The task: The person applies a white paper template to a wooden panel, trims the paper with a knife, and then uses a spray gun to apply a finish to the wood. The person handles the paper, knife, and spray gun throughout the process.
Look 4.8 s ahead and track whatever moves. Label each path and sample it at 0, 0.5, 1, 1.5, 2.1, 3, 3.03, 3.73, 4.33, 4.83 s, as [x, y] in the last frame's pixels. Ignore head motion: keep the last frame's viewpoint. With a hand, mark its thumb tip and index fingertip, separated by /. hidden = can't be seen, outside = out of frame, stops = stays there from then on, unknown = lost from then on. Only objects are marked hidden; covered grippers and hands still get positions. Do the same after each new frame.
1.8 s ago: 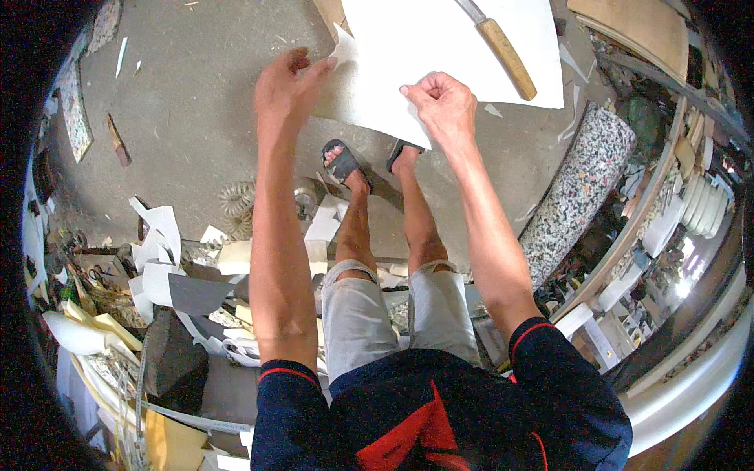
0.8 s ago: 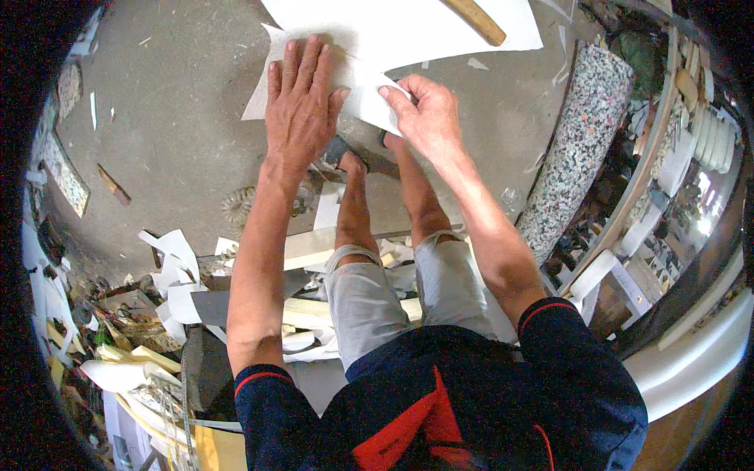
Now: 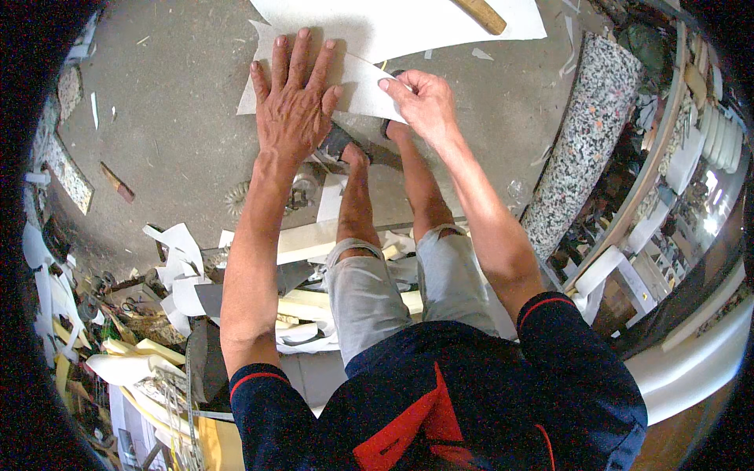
long knife with wooden handle: [468, 6] [468, 6] [468, 6] [468, 6] [468, 6] [468, 6] [468, 6] outside [555, 80] [472, 44]
large white paper sheet: [395, 24] [390, 21] outside [366, 2] outside outside outside outside outside outside
left hand: [340, 84]/[333, 41] [378, 95]/[363, 46] [323, 75]/[294, 38] [263, 93]/[275, 99] [285, 97]/[295, 97] [348, 86]/[354, 89] [347, 87]/[353, 87] [376, 80]/[376, 75] [390, 82]/[392, 79] [398, 81]/[402, 80]
right hand: [382, 84]/[388, 92] [383, 79]/[394, 86] [350, 117]/[350, 59] [310, 97]/[278, 28] [334, 115]/[267, 80] [380, 101]/[316, 57] [377, 106]/[309, 72] [463, 3]/outside [593, 103]/[592, 86] [525, 58]/[512, 37]

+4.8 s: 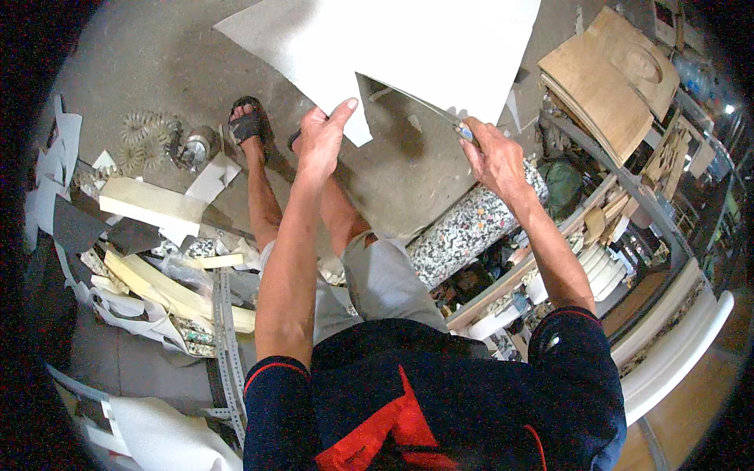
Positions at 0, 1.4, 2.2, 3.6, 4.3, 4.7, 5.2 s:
long knife with wooden handle: [434, 110] [304, 60] [321, 66] [245, 128] [247, 121] [243, 122] [222, 105]
large white paper sheet: [406, 33] [409, 9] outside [275, 38] [281, 38] [283, 37] [288, 33]
left hand: [351, 102]/[352, 104] [343, 118]/[339, 121] [102, 126]/[87, 95] [239, 49]/[242, 49] stops
right hand: [466, 143]/[468, 122] [327, 84]/[329, 60] [355, 145]/[363, 119] [235, 170]/[255, 158] [237, 168]/[259, 156] [229, 161]/[243, 161] [196, 153]/[216, 149]

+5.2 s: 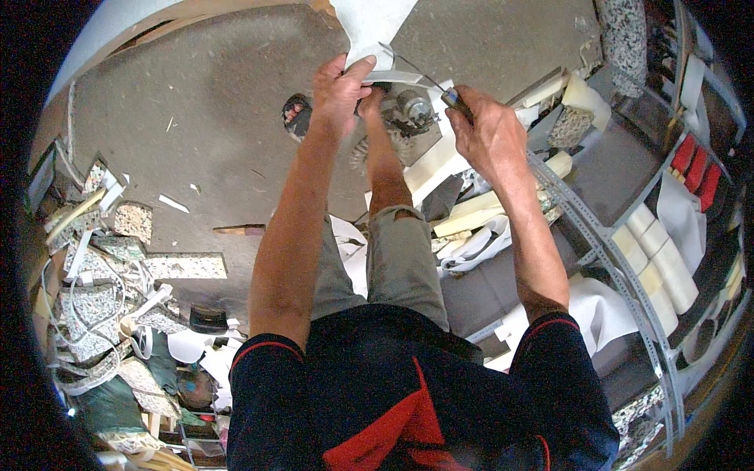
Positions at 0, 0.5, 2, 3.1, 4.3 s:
long knife with wooden handle: [426, 79] [423, 85] [378, 8] outside outside
large white paper sheet: [371, 14] outside outside outside outside
tapered white paper offcut: hidden hidden [376, 42] [286, 43] [286, 43]
left hand: [372, 59]/[370, 56] [370, 60]/[367, 61] [369, 63]/[363, 64] outside outside
right hand: [456, 113]/[460, 96] [449, 131]/[458, 124] [458, 57]/[470, 57] [476, 47]/[483, 46] [476, 15]/[476, 4]

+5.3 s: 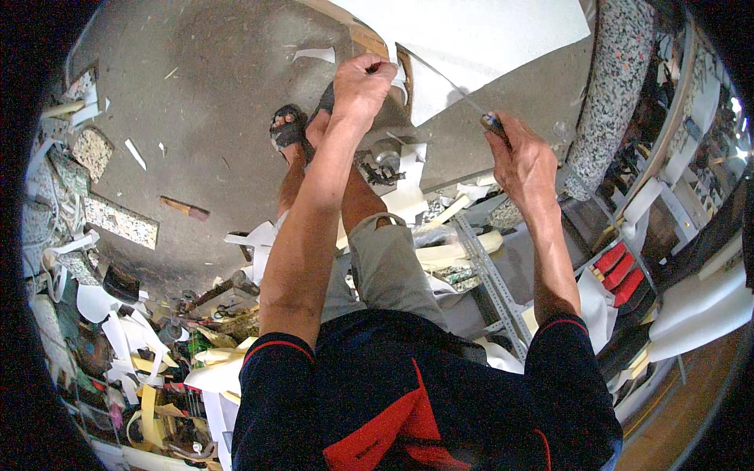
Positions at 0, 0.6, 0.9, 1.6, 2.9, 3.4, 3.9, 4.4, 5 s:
long knife with wooden handle: [459, 92] [434, 67] [403, 41] outside outside outside outside outside [523, 2]
large white paper sheet: [471, 26] outside outside outside outside outside outside outside outside
wooden panel: [359, 33] [359, 33] [359, 33] [359, 33] [359, 33] [359, 33] [359, 33] [359, 33] outside
thin white paper strip: [392, 53] [384, 54] [377, 52] [341, 86] [251, 200] [180, 153] [165, 128] hidden hidden
left hand: [395, 65]/[394, 67] [386, 80]/[387, 81] [379, 84]/[379, 85] [350, 108]/[350, 110] [229, 200]/[230, 202] [164, 146]/[168, 151] [150, 120]/[152, 116] [129, 156]/[128, 154] [294, 74]/[293, 64]
right hand: [490, 130]/[494, 112] [463, 101]/[468, 78] [440, 72]/[442, 52] [394, 4]/outside outside unknown

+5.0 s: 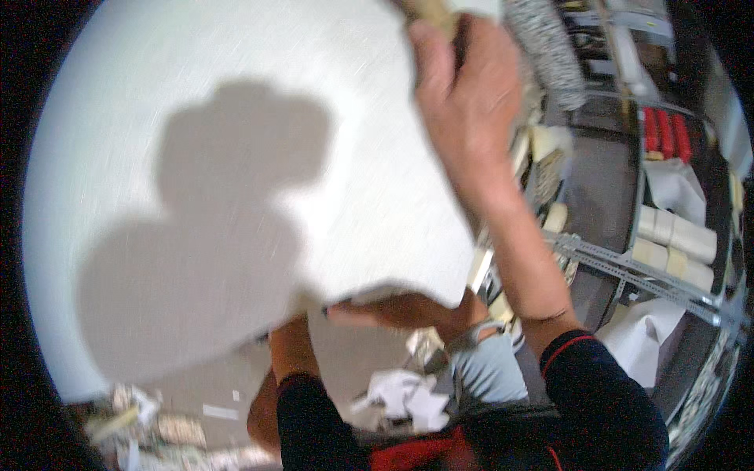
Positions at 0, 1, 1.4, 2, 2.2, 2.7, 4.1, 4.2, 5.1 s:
long knife with wooden handle: [422, 9] outside outside outside [400, 8] [490, 127] outside outside hidden
large white paper sheet: [253, 153] [124, 156] [122, 140] [215, 138] [234, 129] outside [209, 6] [209, 6] hidden
wooden panel: [253, 165] [99, 172] [70, 141] [215, 135] [237, 128] outside hidden hidden hidden
left hand: [281, 267]/[271, 259] [120, 421]/[132, 391] unknown
right hand: [413, 35]/[451, 30] [417, 104]/[454, 86] [421, 124]/[462, 99] [390, 125]/[431, 97] [421, 128]/[458, 106] [462, 189]/[456, 191] [569, 110]/[555, 117] [568, 101]/[555, 110] unknown

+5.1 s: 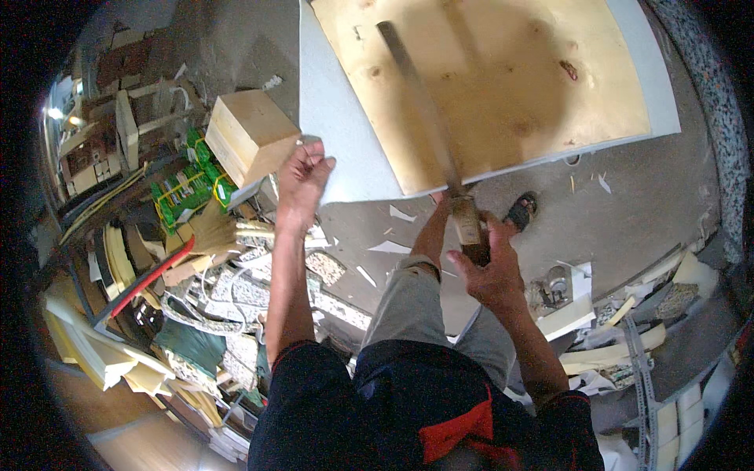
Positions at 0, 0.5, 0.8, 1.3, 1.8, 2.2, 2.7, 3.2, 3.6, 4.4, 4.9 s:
long knife with wooden handle: [442, 153] [358, 130] [347, 138] [361, 126] [343, 125] [345, 126] [331, 103] [332, 97] [355, 136] [339, 115] [347, 129]
large white paper sheet: [342, 141] [337, 151] [338, 126] [336, 138] [329, 123] [330, 123] [322, 122] [320, 115] [330, 124] [329, 134] [332, 131]
left hand: [331, 163]/[326, 150] [299, 84]/[295, 89] [316, 57]/[311, 62] [308, 74]/[311, 82] [298, 46]/[303, 56] [298, 50]/[303, 58] [296, 49]/[298, 58] [295, 46]/[297, 57] [286, 47]/[289, 61] [306, 70]/[300, 84] [306, 67]/[298, 79]
right hand: [449, 255]/[483, 212] [381, 218]/[397, 180] [376, 222]/[379, 188] [387, 217]/[395, 184] [374, 206]/[384, 173] [380, 207]/[386, 176] [371, 181]/[373, 150] [370, 180]/[374, 145] [398, 222]/[402, 183] [378, 196]/[379, 159] [388, 206]/[388, 171]

